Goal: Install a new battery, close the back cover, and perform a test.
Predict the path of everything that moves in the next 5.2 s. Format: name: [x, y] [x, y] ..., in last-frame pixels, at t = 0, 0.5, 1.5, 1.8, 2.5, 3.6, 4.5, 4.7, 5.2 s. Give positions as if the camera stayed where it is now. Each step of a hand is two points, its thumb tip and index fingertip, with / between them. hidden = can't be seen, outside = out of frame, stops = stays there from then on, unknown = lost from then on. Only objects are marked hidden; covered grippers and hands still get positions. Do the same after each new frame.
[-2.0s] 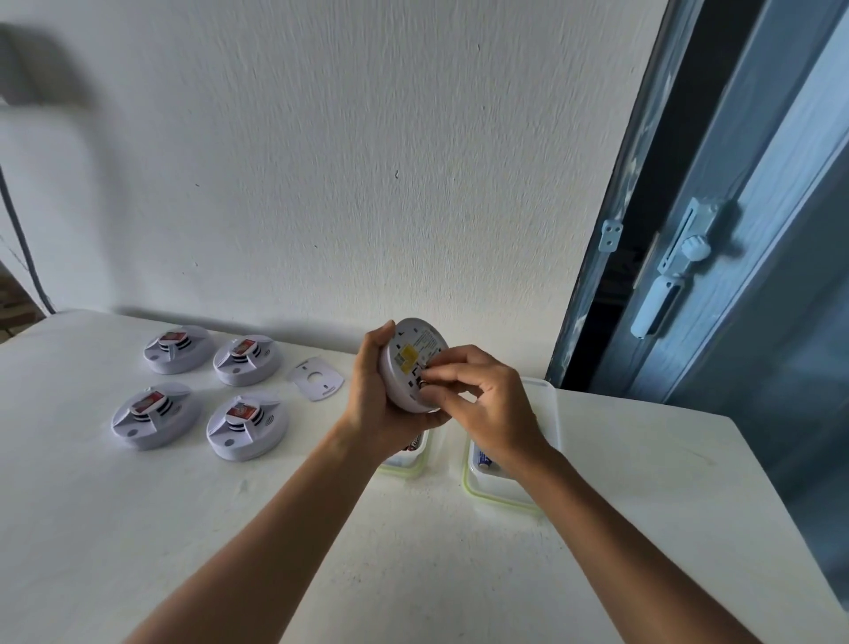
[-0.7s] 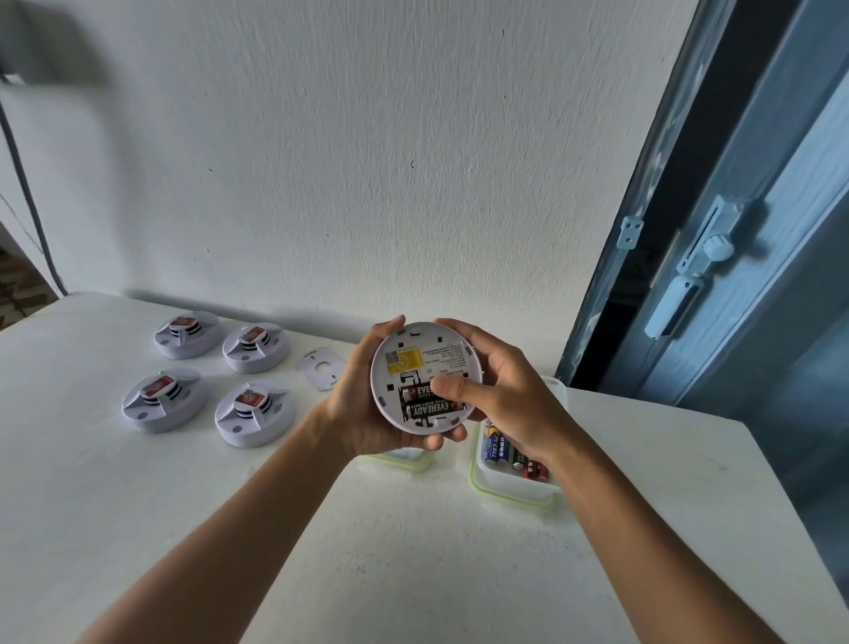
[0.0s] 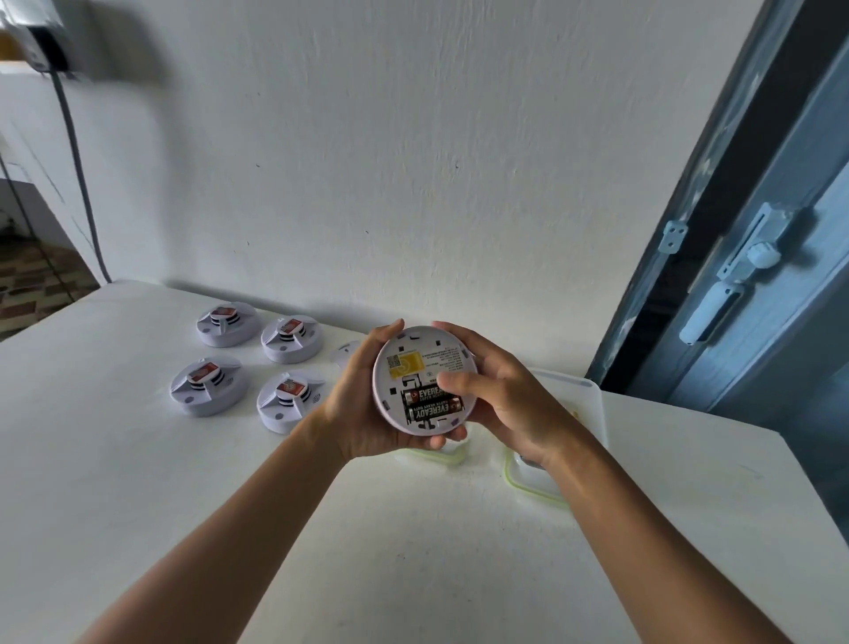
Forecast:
white round smoke detector: [424, 380] [248, 331] [222, 314] [213, 309] [217, 317] [207, 331] [227, 448] stops
white detector back cover: [348, 355] [348, 355] [223, 306] [213, 302] [210, 309] hidden hidden hidden hidden
black battery: [424, 393] [259, 337] hidden hidden hidden hidden hidden hidden hidden
left hand: [409, 328]/[471, 364] [225, 293]/[279, 311] [205, 276]/[249, 288] [193, 266]/[234, 281] [195, 272]/[243, 292] [176, 269]/[230, 295] [188, 432]/[220, 426] [185, 430]/[222, 427] [162, 420]/[215, 426]
right hand: [437, 383]/[426, 334] [356, 337]/[347, 336] [212, 313]/[237, 307] [201, 308]/[226, 294] [190, 312]/[221, 302] [256, 279]/[226, 317] [211, 488]/[242, 413] stops

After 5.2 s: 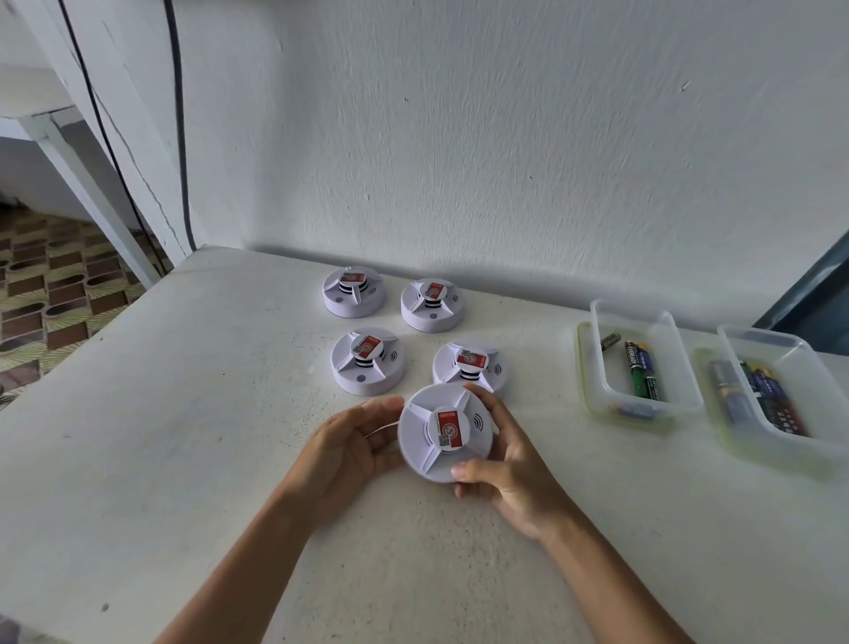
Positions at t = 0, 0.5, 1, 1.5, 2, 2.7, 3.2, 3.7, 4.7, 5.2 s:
left hand: [384, 404]/[411, 405] [391, 416]/[407, 400] [404, 436]/[414, 407] stops
right hand: [452, 476]/[452, 394] [452, 478]/[450, 395] [455, 466]/[452, 393] [449, 480]/[451, 397] [449, 480]/[451, 396] [449, 479]/[451, 395] [447, 472]/[452, 395] [525, 397]/[450, 390] [512, 402]/[452, 389] [508, 408]/[449, 391]

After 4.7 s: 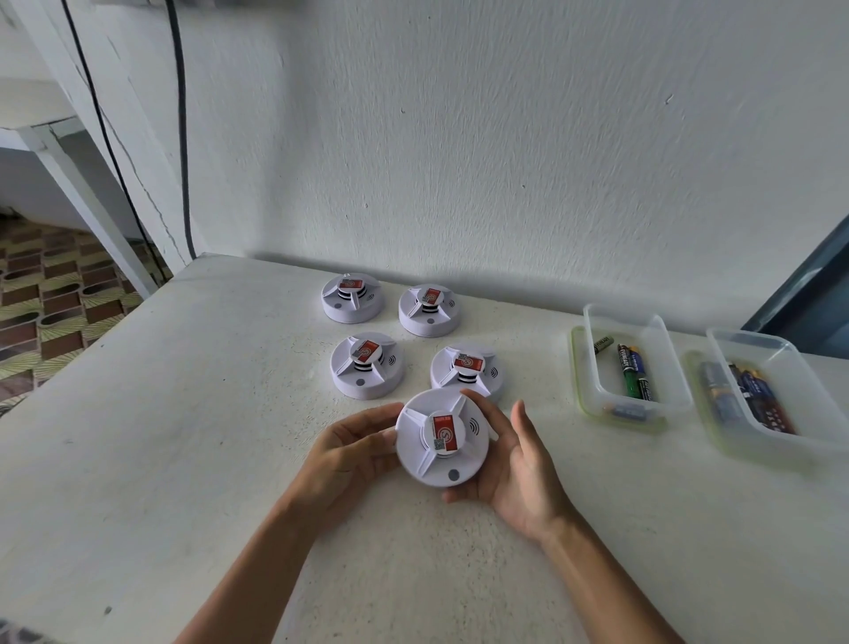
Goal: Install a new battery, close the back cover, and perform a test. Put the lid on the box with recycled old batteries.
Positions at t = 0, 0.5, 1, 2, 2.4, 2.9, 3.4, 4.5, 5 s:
white round smoke detector: [442, 438] [442, 439] [444, 437] [444, 435] [445, 435] [458, 407] [498, 286] [514, 322] [514, 322]
left hand: [407, 437]/[417, 411] [407, 439]/[416, 412] [406, 438]/[414, 414] [405, 437]/[415, 413] [407, 436]/[414, 414] [433, 408]/[433, 383] [468, 275]/[468, 267] [726, 351]/[733, 328] [726, 396]/[714, 374]
right hand: [508, 403]/[449, 392] [504, 408]/[447, 393] [499, 411]/[447, 394] [490, 408]/[446, 394] [490, 406]/[447, 393] [481, 396]/[464, 367] [484, 321]/[501, 253] [746, 318]/[740, 292] [805, 394]/[805, 405]

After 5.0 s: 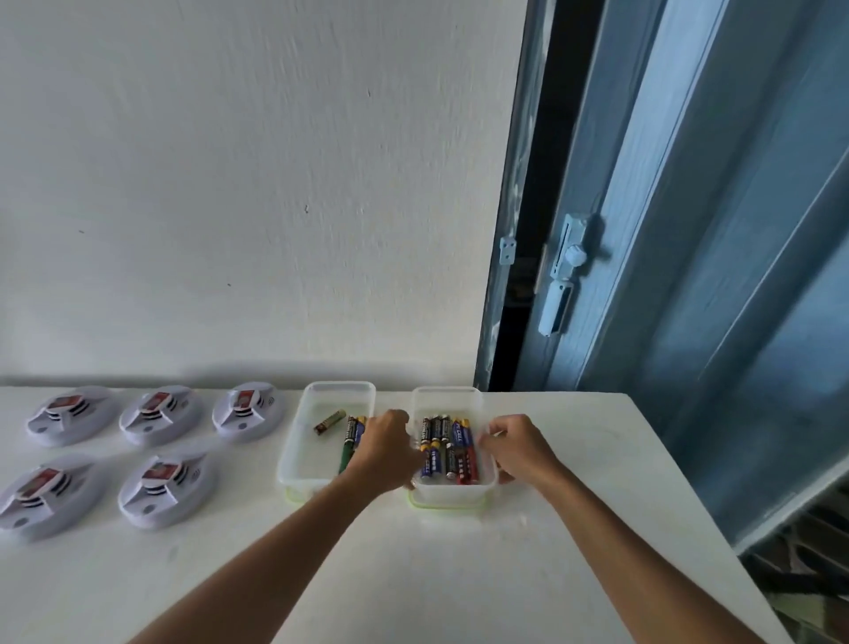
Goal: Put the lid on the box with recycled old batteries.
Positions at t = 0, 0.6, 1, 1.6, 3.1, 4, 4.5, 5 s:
clear plastic box full of batteries: [448, 446] [525, 405] [548, 411] [472, 428] [453, 440] stops
clear lid with green rim: [448, 463] [450, 459] [445, 447] [401, 322] [455, 428] stops
left hand: [407, 456]/[408, 434] [485, 443]/[471, 440] [486, 423]/[466, 420] [370, 290]/[375, 300] [416, 441]/[395, 413] [454, 494]/[459, 441] [439, 502]/[442, 462] [444, 462]/[434, 424]
right hand: [483, 437]/[484, 447] [559, 406]/[563, 419] [584, 409]/[596, 427] [507, 421]/[526, 429] [489, 419]/[492, 426] [461, 507]/[446, 431] [441, 454]/[435, 418] [475, 409]/[478, 386]

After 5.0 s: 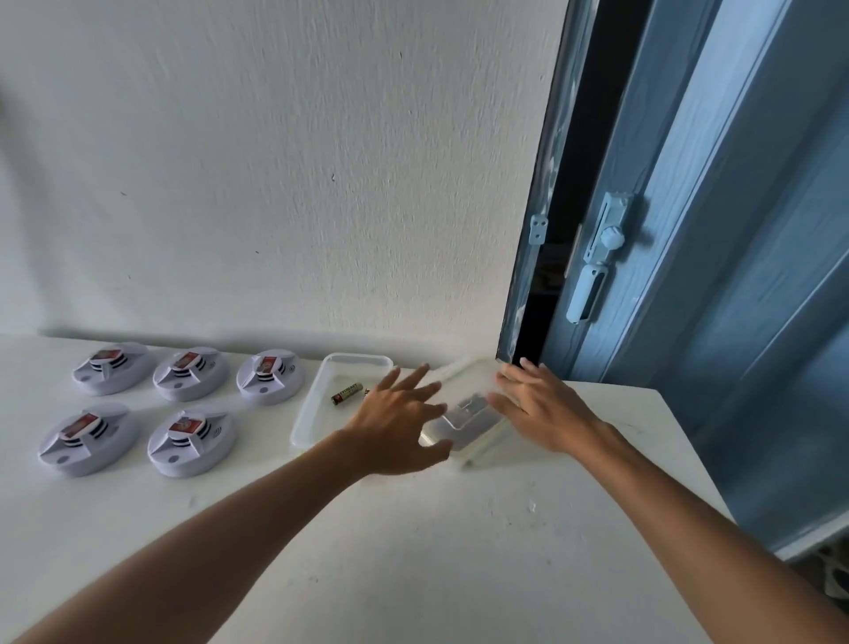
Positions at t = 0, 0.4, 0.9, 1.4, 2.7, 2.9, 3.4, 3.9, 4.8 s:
left hand: [454, 441]/[448, 402] [456, 454]/[440, 381] [447, 449]/[440, 383] [447, 445]/[443, 382] [441, 476]/[457, 393] [443, 478]/[458, 392] [447, 476]/[458, 392] [441, 464]/[463, 410] [447, 466]/[442, 393]
right hand: [491, 391]/[496, 369] [489, 457]/[504, 395] [486, 452]/[510, 411] [489, 451]/[511, 411] [455, 473]/[462, 390] [451, 475]/[459, 391] [454, 476]/[462, 397] [445, 370]/[431, 364] [479, 468]/[501, 380]

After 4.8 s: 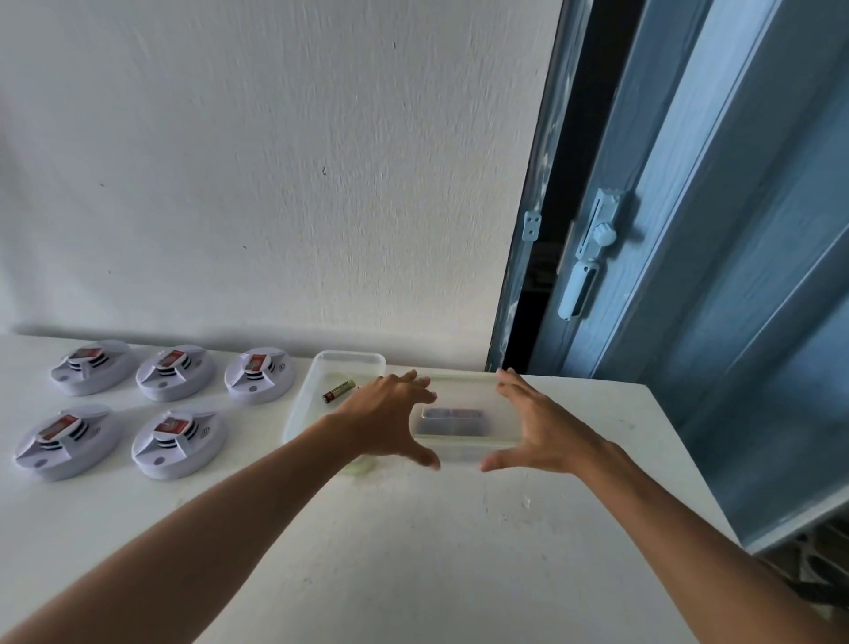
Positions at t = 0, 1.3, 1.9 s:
left hand: [442, 464]/[435, 390] [451, 429]/[437, 378] [449, 456]/[441, 399]
right hand: [473, 465]/[494, 376] [471, 390]/[491, 381] [464, 407]/[473, 408]

